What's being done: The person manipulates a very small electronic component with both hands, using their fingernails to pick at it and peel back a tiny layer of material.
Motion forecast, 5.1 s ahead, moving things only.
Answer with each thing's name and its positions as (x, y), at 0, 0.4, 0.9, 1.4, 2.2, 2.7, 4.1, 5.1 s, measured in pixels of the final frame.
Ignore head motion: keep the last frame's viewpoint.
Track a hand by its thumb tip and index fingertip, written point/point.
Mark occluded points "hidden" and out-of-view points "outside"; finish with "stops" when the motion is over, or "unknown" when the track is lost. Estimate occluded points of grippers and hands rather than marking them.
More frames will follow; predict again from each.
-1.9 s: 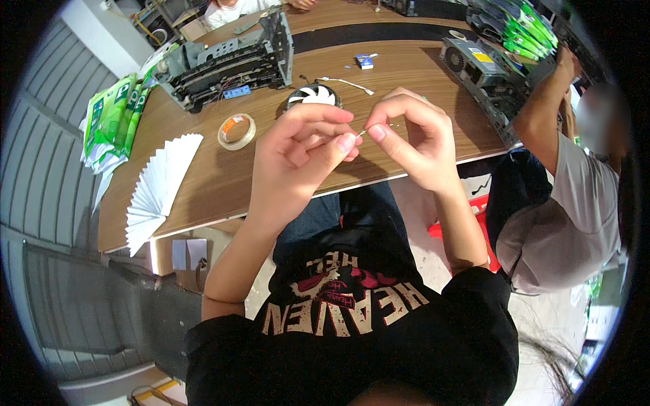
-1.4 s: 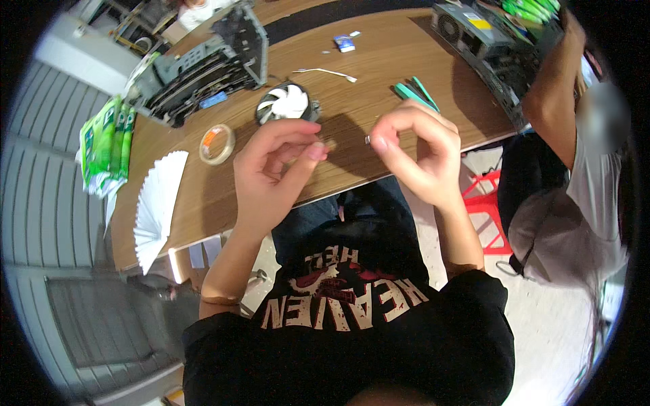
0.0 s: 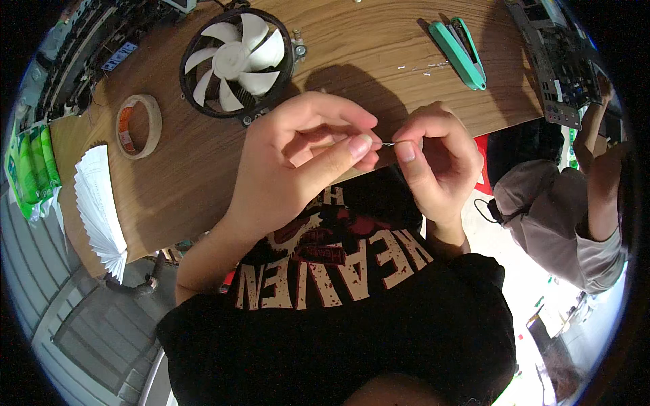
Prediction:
small chain of linked metal staples: (386, 144) (384, 147) (392, 142) (387, 141) hidden hidden (354, 133) (365, 120)
left hand: (363, 142)/(366, 122) (354, 148)/(355, 131) (380, 149)/(388, 122) (371, 147)/(374, 134) (346, 147)/(345, 143) (343, 142)/(342, 136) (349, 145)/(348, 139) (347, 134)/(348, 110)
right hand: (392, 146)/(399, 135) (395, 147)/(404, 136) (395, 141)/(400, 135) (393, 145)/(400, 136) (383, 69)/(393, 64) (381, 66)/(390, 57) (380, 134)/(418, 117) (387, 137)/(417, 102)

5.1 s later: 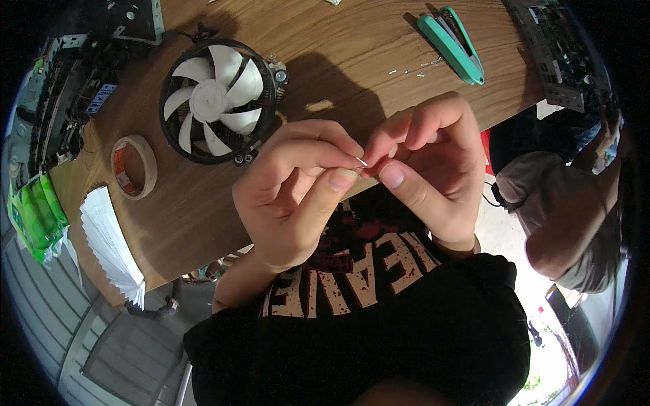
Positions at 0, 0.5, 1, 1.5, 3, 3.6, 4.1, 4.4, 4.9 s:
small chain of linked metal staples: (361, 162) (364, 160) (353, 138) (347, 142) stops
single bent metal staple: hidden (370, 165) (408, 128) (411, 135) (362, 156) (372, 159) (370, 161) (364, 163) (363, 160)
left hand: (344, 177)/(342, 157) (356, 169)/(353, 157) (345, 150)/(348, 141) (330, 153)/(344, 133) (345, 158)/(345, 149) (355, 168)/(356, 154) (358, 169)/(357, 158) (351, 166)/(351, 158) (347, 166)/(349, 156)
right hand: (384, 175)/(412, 138) (373, 164)/(409, 128) (412, 138)/(435, 121) (415, 139)/(446, 128) (369, 166)/(370, 151) (375, 173)/(375, 158) (373, 174)/(374, 158) (368, 175)/(368, 158) (367, 169)/(369, 155)

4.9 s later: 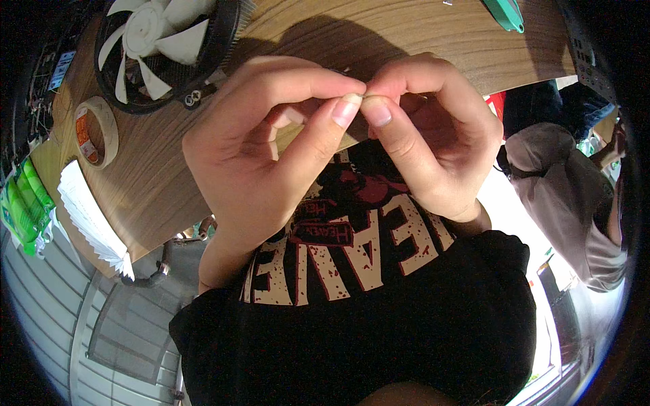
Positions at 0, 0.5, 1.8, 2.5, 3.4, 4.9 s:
single bent metal staple: (363, 96) (358, 105) (369, 94) (368, 107) (373, 133) (378, 125)
left hand: (339, 104)/(342, 89) (340, 112)/(340, 99) (339, 106)/(339, 92) (348, 116)/(344, 105) (353, 144)/(351, 126) (358, 132)/(359, 124)
right hand: (369, 110)/(372, 90) (368, 111)/(374, 94) (379, 109)/(383, 97) (374, 124)/(375, 109) (383, 147)/(384, 128) (386, 138)/(383, 127)

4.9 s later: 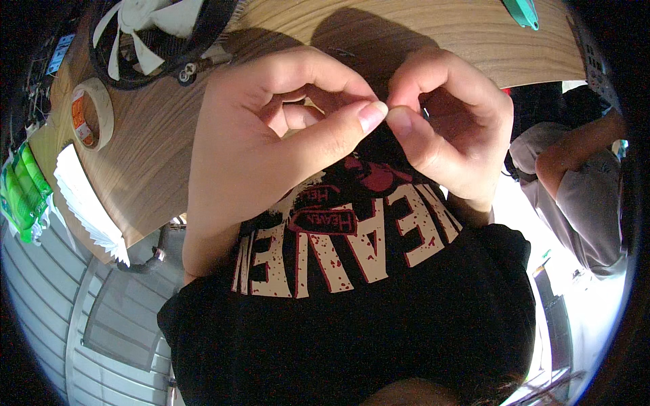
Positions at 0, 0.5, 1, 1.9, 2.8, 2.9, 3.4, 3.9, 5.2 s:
small chain of linked metal staples: (342, 52) (342, 52) (341, 52) (381, 86) (395, 99) (394, 89) (408, 76) (404, 84) (421, 95)
single bent metal staple: (388, 106) (405, 104) (437, 85) (421, 112) (446, 114) (448, 105) (448, 104) (432, 109) (429, 93)
left hand: (366, 111)/(368, 103) (367, 98)/(370, 91) (325, 58)/(331, 43) (358, 71)/(354, 72) (357, 71)/(345, 68) (352, 74)/(342, 67) (381, 79)/(384, 35) (381, 93)/(385, 59) (394, 110)/(394, 88)
right hand: (396, 121)/(394, 108) (417, 102)/(427, 89) (442, 86)/(453, 74) (428, 114)/(431, 93) (466, 105)/(439, 92) (469, 102)/(442, 88) (466, 106)/(448, 90) (448, 116)/(443, 97) (442, 106)/(431, 83)

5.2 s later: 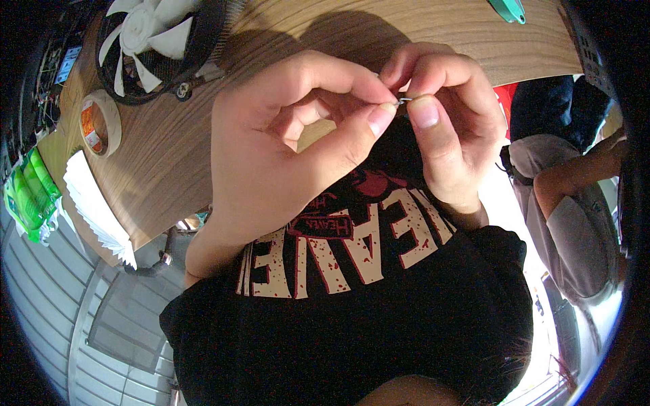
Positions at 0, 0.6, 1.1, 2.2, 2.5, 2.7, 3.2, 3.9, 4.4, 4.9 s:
small chain of linked metal staples: (397, 103) (399, 111) (394, 112) (395, 115) (388, 110) (383, 113) (379, 107) stops
single bent metal staple: (406, 99) (405, 109) (402, 111) (401, 112) (398, 107) (389, 110) (384, 107) stops
left hand: (375, 117)/(374, 97) (373, 123)/(378, 105) (365, 121)/(369, 105) (365, 119)/(374, 107) (354, 118)/(363, 103) (355, 121)/(363, 106) (350, 116)/(360, 104) (349, 113)/(358, 100) stops
right hand: (419, 112)/(409, 89) (415, 117)/(408, 95) (420, 112)/(405, 95) (409, 112)/(399, 96) (410, 119)/(399, 78) (394, 113)/(397, 86) (390, 110)/(394, 96) (392, 111)/(394, 93) stops

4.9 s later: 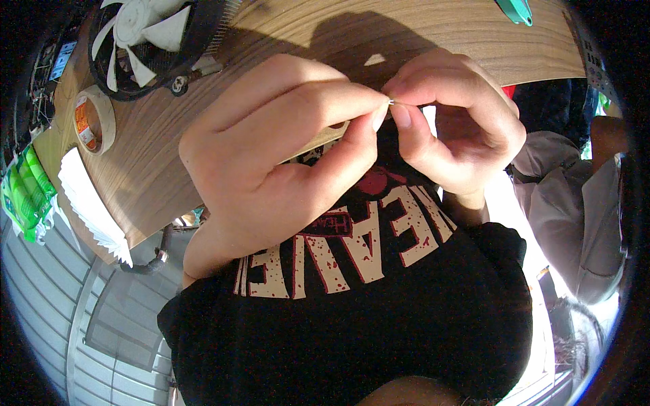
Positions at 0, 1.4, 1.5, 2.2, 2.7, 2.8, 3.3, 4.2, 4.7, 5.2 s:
left hand: (357, 112)/(368, 96) (362, 112)/(378, 95) (363, 113)/(379, 96) (362, 112)/(372, 101) (363, 111)/(370, 96) (364, 110)/(374, 96) (367, 112)/(379, 103) (362, 106)/(376, 95) (356, 106)/(369, 93) (359, 105)/(369, 92)

